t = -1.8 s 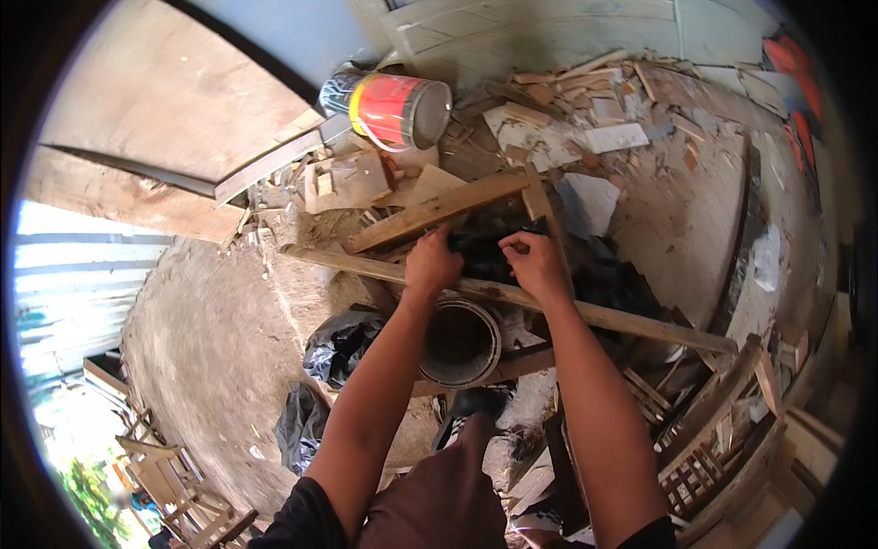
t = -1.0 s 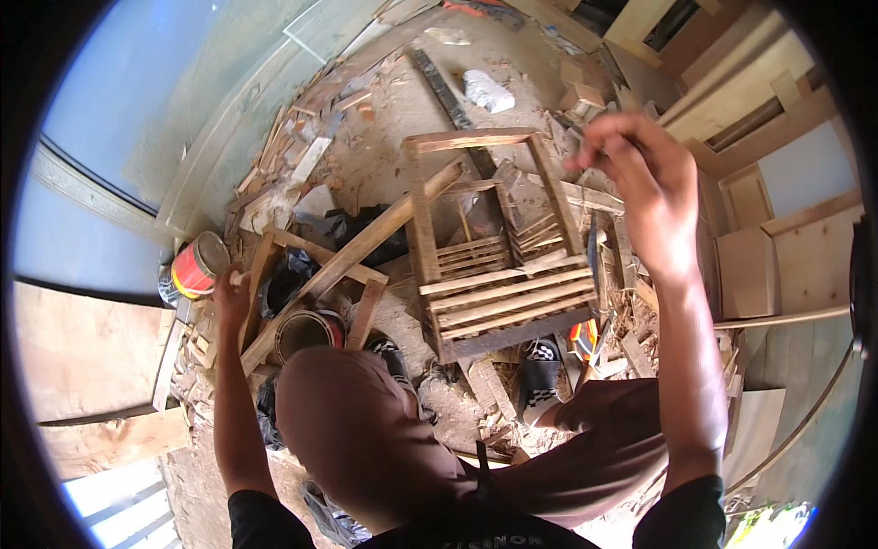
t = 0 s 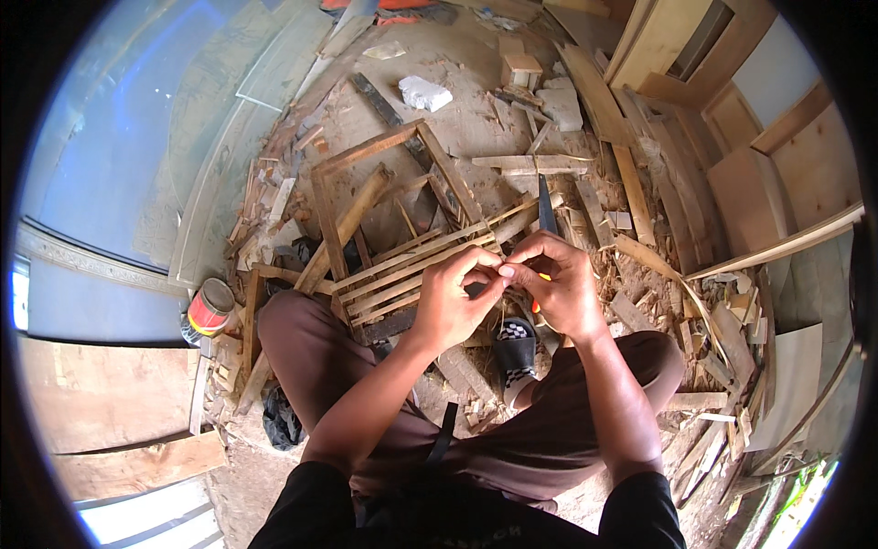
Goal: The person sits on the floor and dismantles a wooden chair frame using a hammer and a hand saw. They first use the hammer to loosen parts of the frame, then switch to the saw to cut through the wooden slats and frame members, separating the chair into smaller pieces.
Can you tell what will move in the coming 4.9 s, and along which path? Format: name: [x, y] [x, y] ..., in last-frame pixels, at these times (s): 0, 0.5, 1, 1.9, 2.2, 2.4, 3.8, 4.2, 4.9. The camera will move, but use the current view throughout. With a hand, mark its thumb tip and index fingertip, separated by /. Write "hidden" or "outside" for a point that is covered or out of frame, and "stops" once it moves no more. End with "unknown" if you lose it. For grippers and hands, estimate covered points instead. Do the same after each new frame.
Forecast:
claw hammer with wooden handle: hidden hidden hidden hidden [604, 186] [602, 192] [563, 209] stops
left hand: [506, 283]/[500, 265] [480, 275]/[472, 258] [410, 264]/[406, 257] [336, 279]/[332, 275] [344, 279]/[340, 273] [351, 276]/[347, 271] [346, 282]/[344, 275] stops
right hand: [503, 269]/[509, 262] [510, 234]/[496, 247] [516, 289]/[520, 288] [534, 264]/[547, 247] [599, 189]/[597, 185] [604, 203]/[606, 176] [568, 213]/[558, 201] [568, 215]/[555, 206] [569, 214]/[554, 211]

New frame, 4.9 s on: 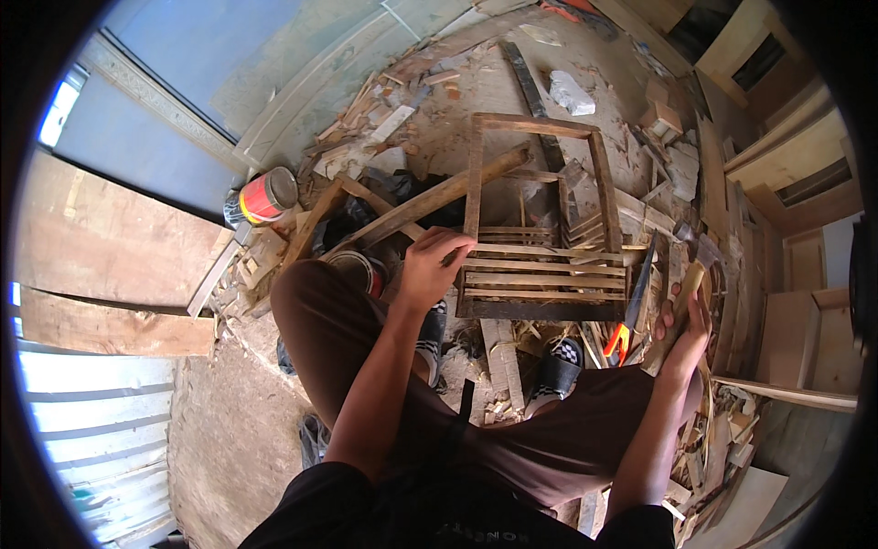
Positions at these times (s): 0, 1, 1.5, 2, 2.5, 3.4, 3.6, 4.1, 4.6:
claw hammer with wooden handle: [690, 283] [515, 266] [512, 266] [514, 268] [522, 269] [531, 269] [510, 272] [534, 268] [520, 288]
left hand: [467, 246]/[470, 238] [469, 247]/[460, 232] [471, 248]/[461, 232] [465, 248]/[455, 234] [468, 242]/[460, 248] [463, 237]/[460, 254] stops
right hand: [696, 291]/[683, 280] [519, 295]/[523, 254] [518, 295]/[519, 246] [520, 294]/[520, 258] [527, 295]/[529, 259] [526, 292]/[534, 257] [516, 299]/[518, 261] [532, 292]/[544, 259] [514, 302]/[521, 274]

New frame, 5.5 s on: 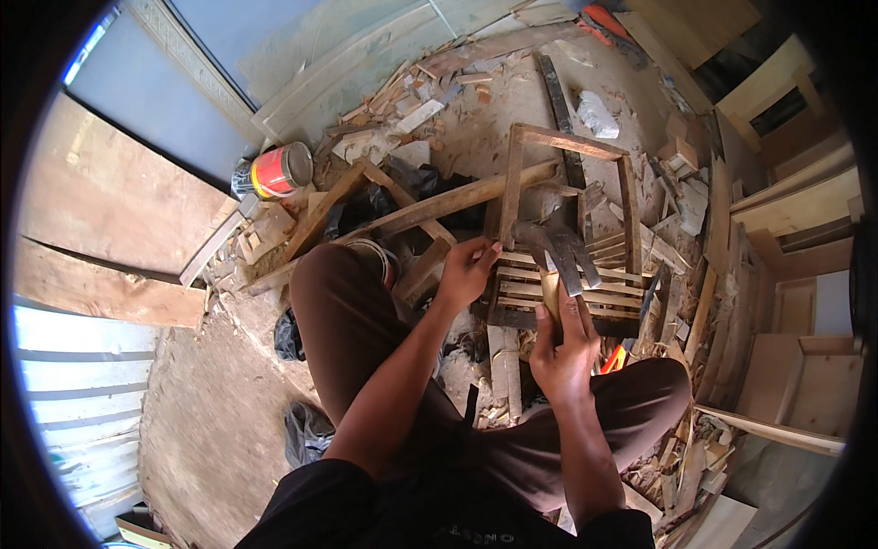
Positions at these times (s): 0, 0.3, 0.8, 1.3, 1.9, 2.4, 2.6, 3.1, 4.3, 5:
claw hammer with wooden handle: [551, 285] [542, 279] [540, 285] [542, 288] [547, 287] [531, 304] [535, 302] [569, 296] [547, 297] [615, 311]
right hand: [541, 308]/[558, 273] [542, 304]/[551, 269] [536, 310]/[546, 280] [539, 311]/[549, 279] [542, 314]/[552, 280] [525, 325]/[538, 297] [529, 321]/[542, 299] [554, 316]/[574, 286] [541, 314]/[552, 280] [602, 321]/[624, 300]

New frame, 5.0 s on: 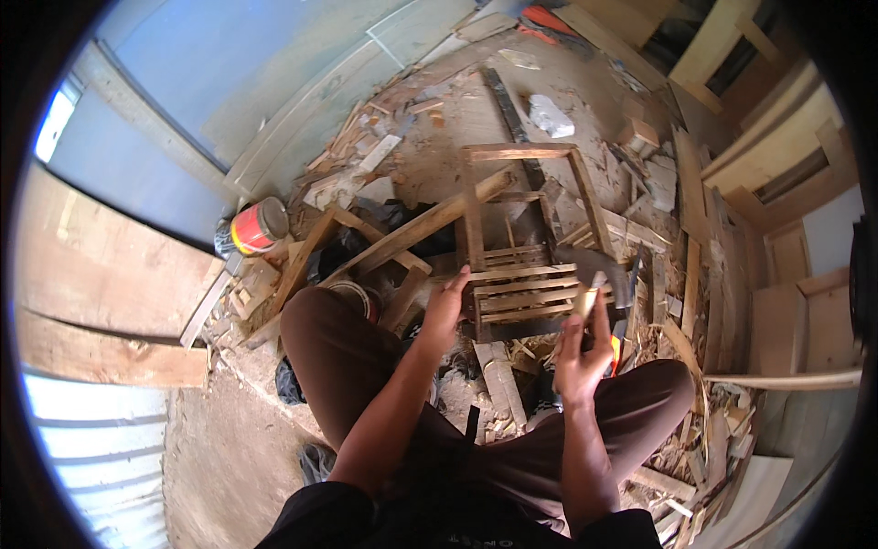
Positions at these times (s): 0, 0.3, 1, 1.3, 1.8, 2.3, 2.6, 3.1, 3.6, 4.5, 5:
slatted wooden frame: [531, 247] [539, 248] [541, 248] [534, 247] [556, 249] [592, 234] [626, 219] [597, 255] [507, 254] [517, 284] [495, 280]
claw hammer with wooden handle: [584, 305] [638, 346] [549, 356] hidden hidden hidden hidden hidden [549, 367] stops
left hand: [466, 266]/[476, 274] [466, 257]/[470, 257] [468, 245]/[478, 246] [467, 246]/[473, 246] [497, 255]/[497, 243] [531, 241]/[538, 233] [552, 246]/[570, 243] [418, 248]/[423, 256] [370, 303]/[388, 302] [414, 323]/[361, 289] [432, 249]/[420, 219]
right hand: [574, 317]/[593, 292] [630, 339]/[638, 331] [548, 343]/[543, 349] [560, 331]/[554, 332] [571, 321]/[567, 316] [623, 308]/[622, 294] [701, 284]/[694, 275] [665, 247]/[655, 254] [599, 172]/[592, 184] [590, 296]/[592, 296] [544, 312]/[554, 287]

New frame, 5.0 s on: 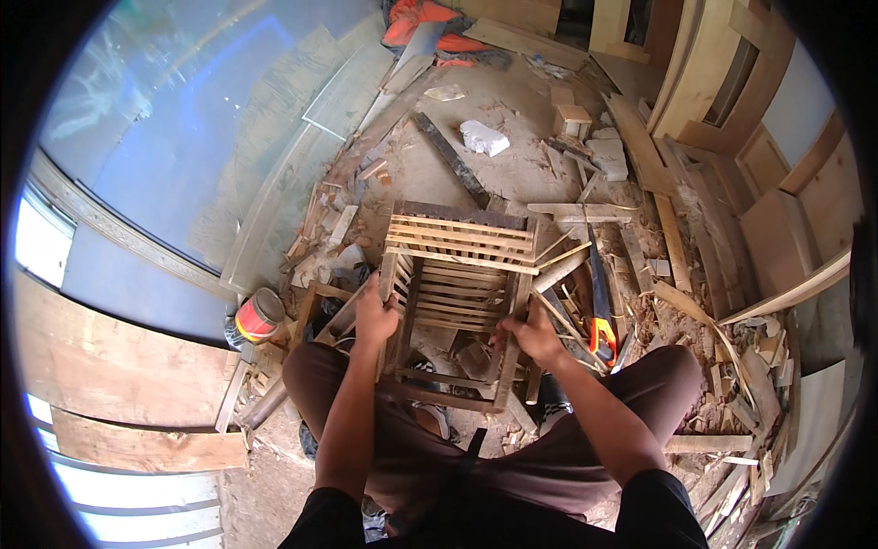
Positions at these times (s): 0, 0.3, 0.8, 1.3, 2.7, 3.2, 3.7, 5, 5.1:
slatted wooden frame: [456, 305] [472, 307] [492, 285] [476, 309] stops
hand saw with orange handle: [599, 299] [599, 299] [599, 299] [599, 299] [616, 303] [619, 304] [560, 335] [564, 336] [565, 330]
left hand: [396, 294]/[380, 272] [411, 306]/[395, 283] [424, 296]/[402, 270] [421, 312]/[398, 287] [527, 270]/[534, 259] [539, 266]/[539, 262] [539, 267]/[536, 261] [542, 272]/[540, 268] [541, 272]/[540, 269]
right hand: [506, 320]/[513, 295] [528, 308]/[532, 289] [555, 304]/[558, 286] [531, 308]/[534, 300] [599, 325]/[606, 325] [593, 366]/[602, 360] [558, 403]/[557, 401] stops

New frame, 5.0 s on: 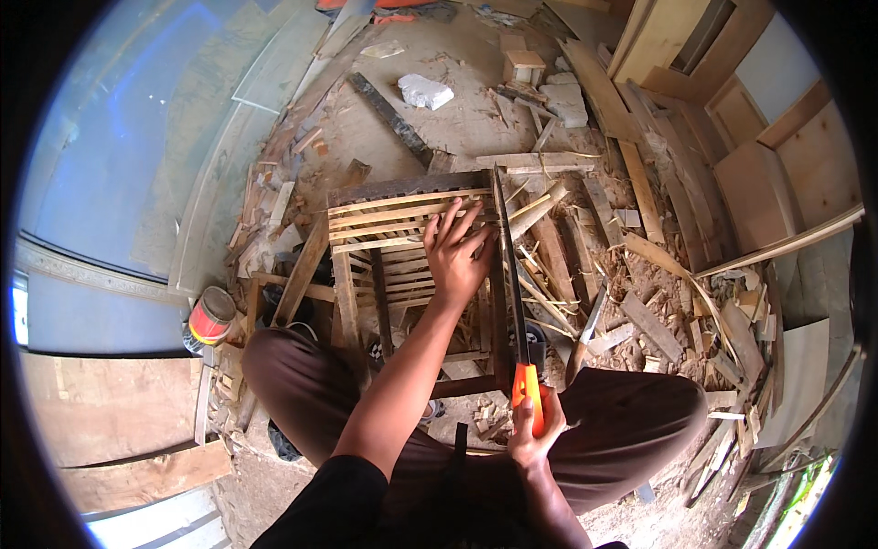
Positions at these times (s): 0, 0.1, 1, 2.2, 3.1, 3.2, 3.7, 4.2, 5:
hand saw with orange handle: [519, 327] [518, 319] [513, 292] [511, 275] [512, 310] [511, 311] [508, 308] [510, 339] [509, 291]
right hand: [528, 393]/[524, 390] [529, 387]/[525, 385] [521, 370]/[516, 377] [519, 356]/[513, 367] [522, 382]/[518, 384] [522, 385]/[517, 387] [519, 380]/[513, 386] [519, 407]/[514, 412] [525, 373]/[514, 377]

